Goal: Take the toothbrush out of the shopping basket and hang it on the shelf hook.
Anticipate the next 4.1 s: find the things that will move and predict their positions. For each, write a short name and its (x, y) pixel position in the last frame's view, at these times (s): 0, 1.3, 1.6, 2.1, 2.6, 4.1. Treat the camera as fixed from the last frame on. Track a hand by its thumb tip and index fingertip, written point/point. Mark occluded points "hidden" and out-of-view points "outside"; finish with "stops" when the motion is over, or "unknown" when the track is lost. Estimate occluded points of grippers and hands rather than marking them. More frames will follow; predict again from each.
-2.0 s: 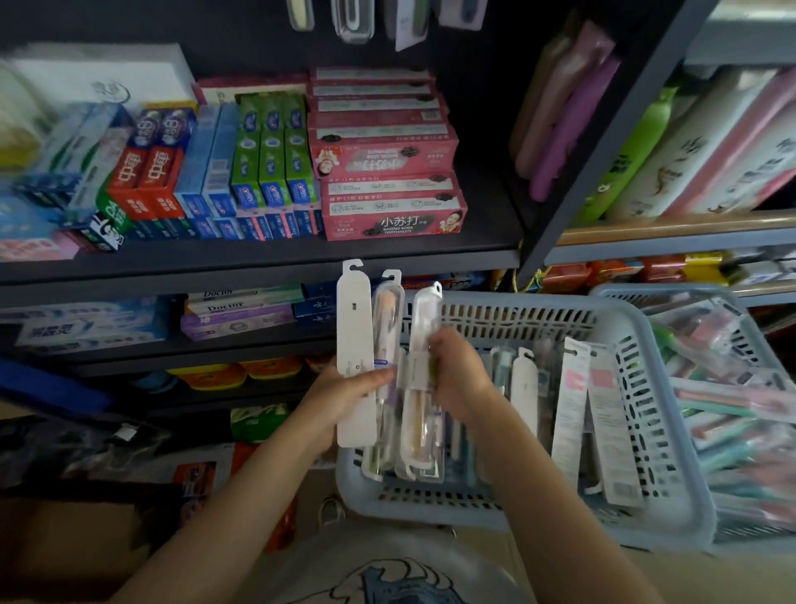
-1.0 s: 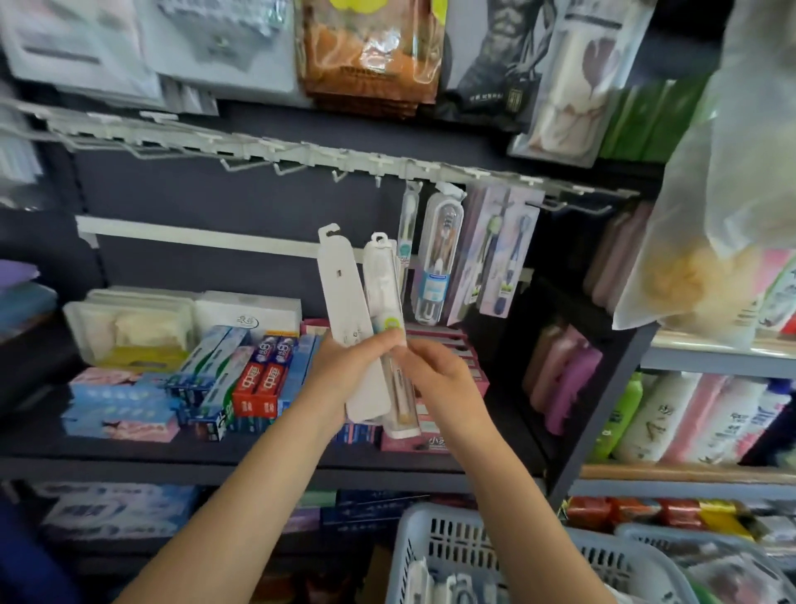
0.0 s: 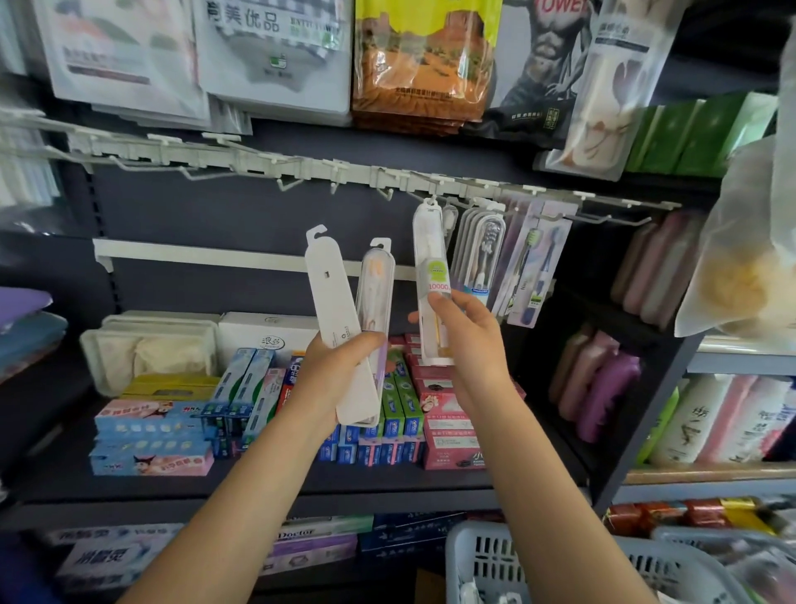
tan toothbrush in green-label case: (433, 281) (405, 257) stops
peach toothbrush in purple-label pack: (376, 311) (397, 340) (422, 336) (426, 339) (426, 304) (501, 292)
brown toothbrush in blue-label pack: (340, 326) (355, 335) (364, 348) (370, 339) (366, 308) (441, 315)
left hand: (384, 332)/(373, 332) (397, 354)/(397, 350) (407, 374)/(400, 355) (415, 360)/(395, 337) (410, 327)/(383, 307) (502, 320)/(464, 304)
right hand: (433, 293)/(427, 292) (393, 328)/(373, 334) (402, 330)/(409, 344) (441, 317)/(412, 331) (421, 317)/(403, 325) (503, 339)/(484, 350)

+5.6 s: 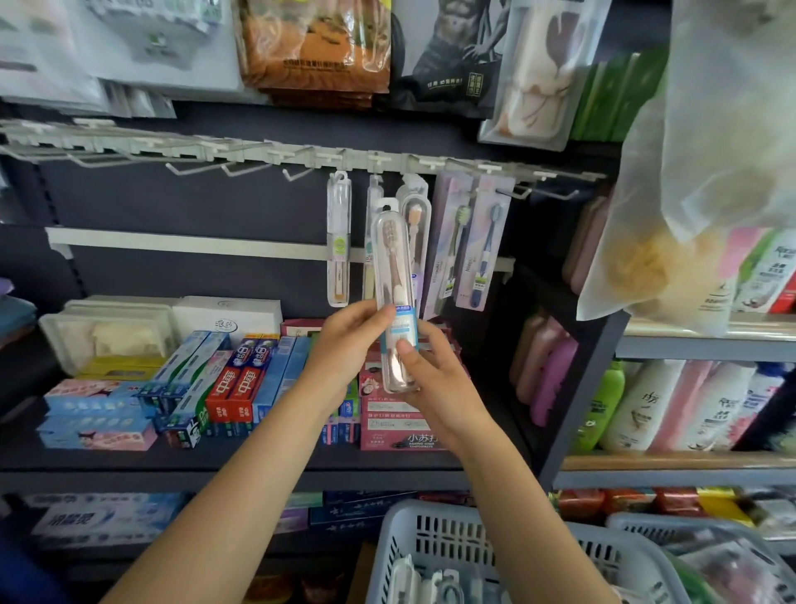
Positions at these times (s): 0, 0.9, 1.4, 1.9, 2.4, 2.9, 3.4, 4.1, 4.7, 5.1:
brown toothbrush in blue-label pack: (396, 299) (419, 274) (418, 268) (411, 257) stops
green toothbrush in green-label case: hidden hidden hidden hidden outside outside outside (417, 584) outside outside
green toothbrush in green-label case: hidden hidden hidden hidden outside outside outside (405, 586) (459, 593) (484, 593)
green toothbrush in green-label case: hidden hidden hidden hidden outside outside outside (386, 591) (432, 590) (457, 591)
left hand: (394, 307)/(403, 310) (417, 285)/(423, 286) (421, 307)/(416, 304) (407, 306)/(400, 309) (386, 532)/(379, 526) (376, 590)/outside (377, 603)/(379, 594) (406, 558)/(407, 544) (467, 599)/(468, 576) (479, 588)/(498, 574)
right hand: (395, 343)/(393, 321) (422, 323)/(414, 321) (418, 322)/(410, 334) (411, 318)/(408, 329) (421, 541)/(426, 556) outside (370, 603)/outside (392, 574)/(407, 577) (470, 574)/(464, 571) (488, 579)/(492, 573)

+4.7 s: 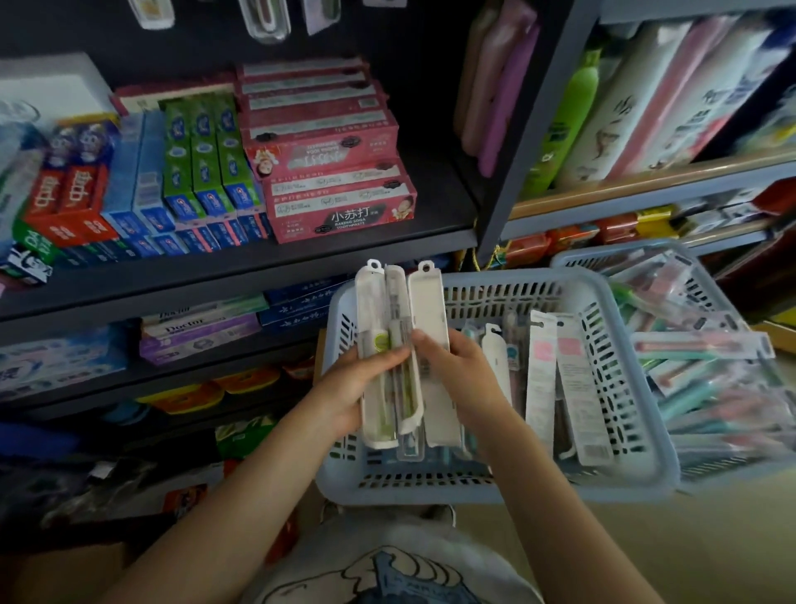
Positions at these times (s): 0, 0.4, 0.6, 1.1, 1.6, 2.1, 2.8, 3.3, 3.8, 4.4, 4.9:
green toothbrush in green-label case: (433, 355) (471, 351) (468, 341) (344, 277) (145, 192) outside outside outside outside stops
green toothbrush in green-label case: (403, 351) (426, 346) (424, 335) (284, 290) (133, 208) outside outside outside outside outside outside
green toothbrush in green-label case: (376, 355) (399, 351) (398, 337) (254, 312) (120, 233) outside outside outside outside outside outside
left hand: (412, 354)/(414, 335) (422, 343)/(442, 327) (411, 322)/(432, 309) (296, 293)/(308, 276) (168, 202)/(175, 182) outside outside outside outside outside outside
right hand: (414, 333)/(409, 331) (431, 333)/(436, 327) (430, 319)/(434, 317) (340, 231)/(342, 242) (221, 194)/(200, 202) outside outside outside/(141, 67) (40, 1)/(71, 57) outside outside

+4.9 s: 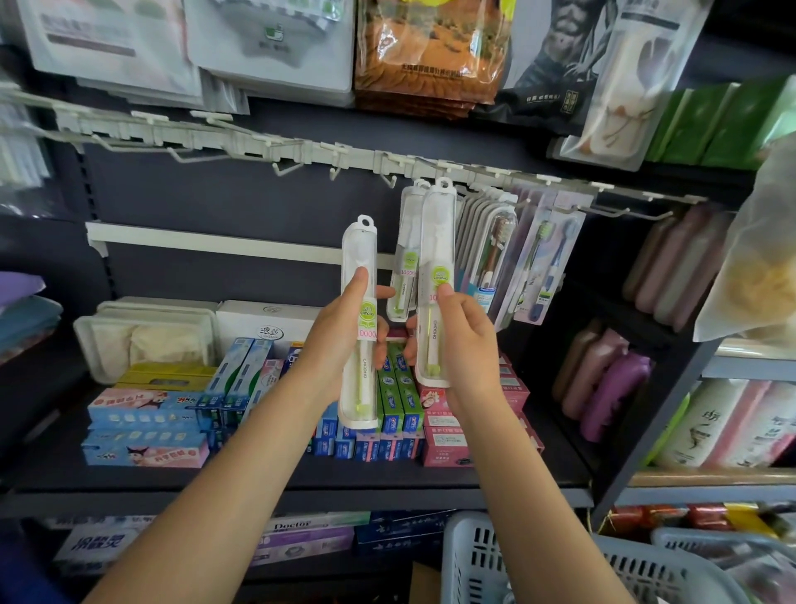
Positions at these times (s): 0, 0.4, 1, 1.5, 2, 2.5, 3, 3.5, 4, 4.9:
green toothbrush in green-label case: (435, 284) (430, 280) (416, 264) hidden hidden hidden hidden hidden hidden hidden
green toothbrush in green-label case: (359, 324) (363, 322) (381, 319) (437, 296) (441, 285) (427, 275) (413, 254) (459, 323) stops
left hand: (364, 267)/(399, 293) (373, 271)/(397, 298) (393, 292)/(394, 309) (438, 269)/(443, 281) (441, 255)/(443, 267) (419, 325)/(409, 323) (406, 321)/(395, 314) (487, 600)/(458, 562) outside/(455, 589) outside
right hand: (441, 287)/(427, 310) (433, 278)/(419, 304) (415, 308)/(407, 339) (435, 299)/(424, 309) (439, 277)/(425, 294) (421, 339)/(408, 353) (416, 330)/(406, 349) (542, 568)/(552, 580) outside outside

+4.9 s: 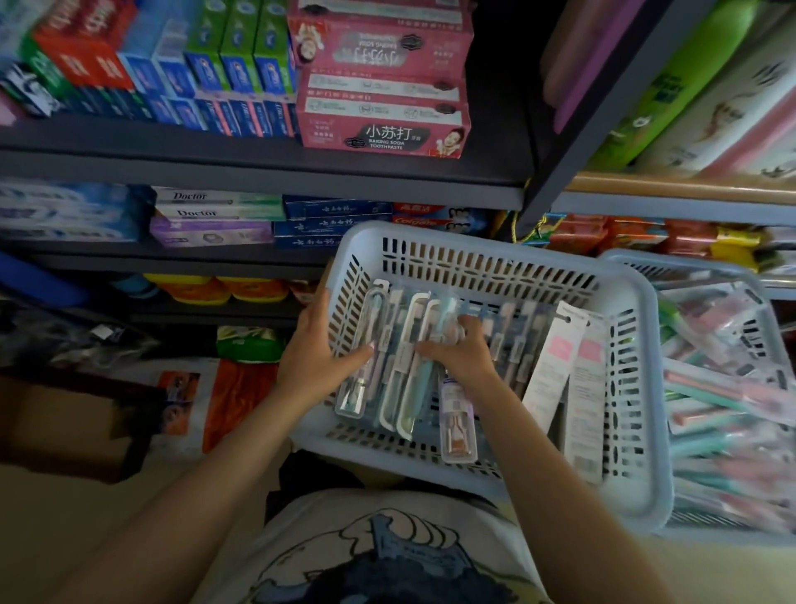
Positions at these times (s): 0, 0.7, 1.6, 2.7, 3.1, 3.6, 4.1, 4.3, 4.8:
peach toothbrush in purple-label pack: (456, 405) (423, 347) (359, 356) (380, 350) (343, 239) hidden hidden hidden hidden
teal toothbrush in clear tube: (427, 367) (447, 304) (379, 326) (382, 330) (366, 199) outside outside outside outside
green toothbrush in green-label case: (400, 361) hidden (394, 358) (426, 328) (407, 211) outside outside outside outside
left hand: (372, 345)/(324, 284) (446, 357)/(440, 337) (386, 350)/(377, 327) (389, 337)/(393, 313) (404, 228)/(384, 190) outside outside outside outside
right hand: (413, 340)/(456, 316) (415, 302)/(427, 289) (387, 350)/(403, 359) (408, 317)/(408, 323) (411, 216)/(393, 206) outside outside outside outside

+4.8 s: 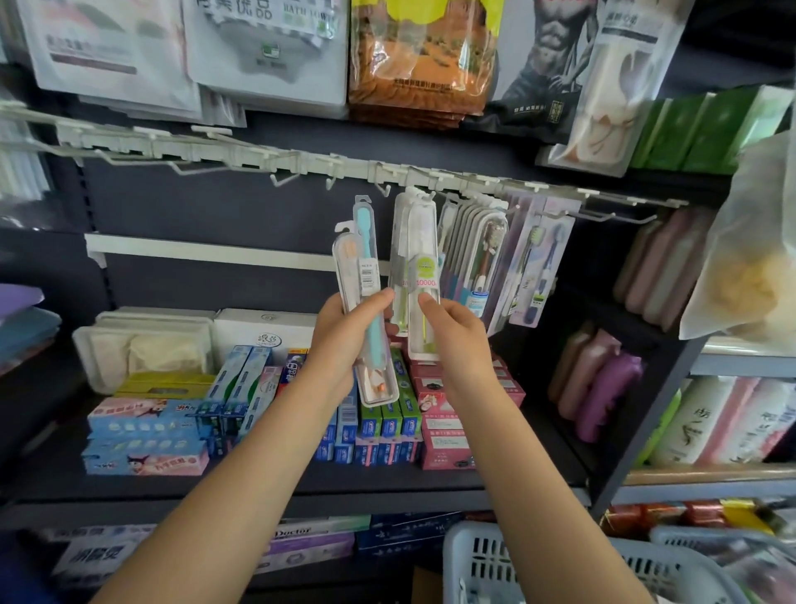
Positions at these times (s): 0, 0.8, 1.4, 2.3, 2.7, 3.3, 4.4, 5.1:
peach toothbrush in purple-label pack: (363, 318) (371, 344) (396, 329) (405, 323) (413, 334) (424, 320) (434, 286) (441, 285)
teal toothbrush in clear tube: (369, 284) (402, 322) (478, 323) (493, 285) (476, 276) (476, 247) stops
green toothbrush in green-label case: (423, 276) (426, 239) stops
left hand: (389, 289)/(380, 283) (414, 343)/(391, 319) (414, 303)/(407, 303) (419, 295)/(413, 296) (423, 319)/(424, 313) (431, 309)/(411, 299) (436, 283)/(424, 275) (440, 273)/(425, 271)
right hand: (426, 293)/(414, 310) (392, 317)/(398, 341) (471, 310)/(450, 324) (480, 294)/(465, 311) (458, 325)/(450, 330) (422, 338)/(413, 341) (438, 294)/(420, 303) (449, 290)/(428, 311)

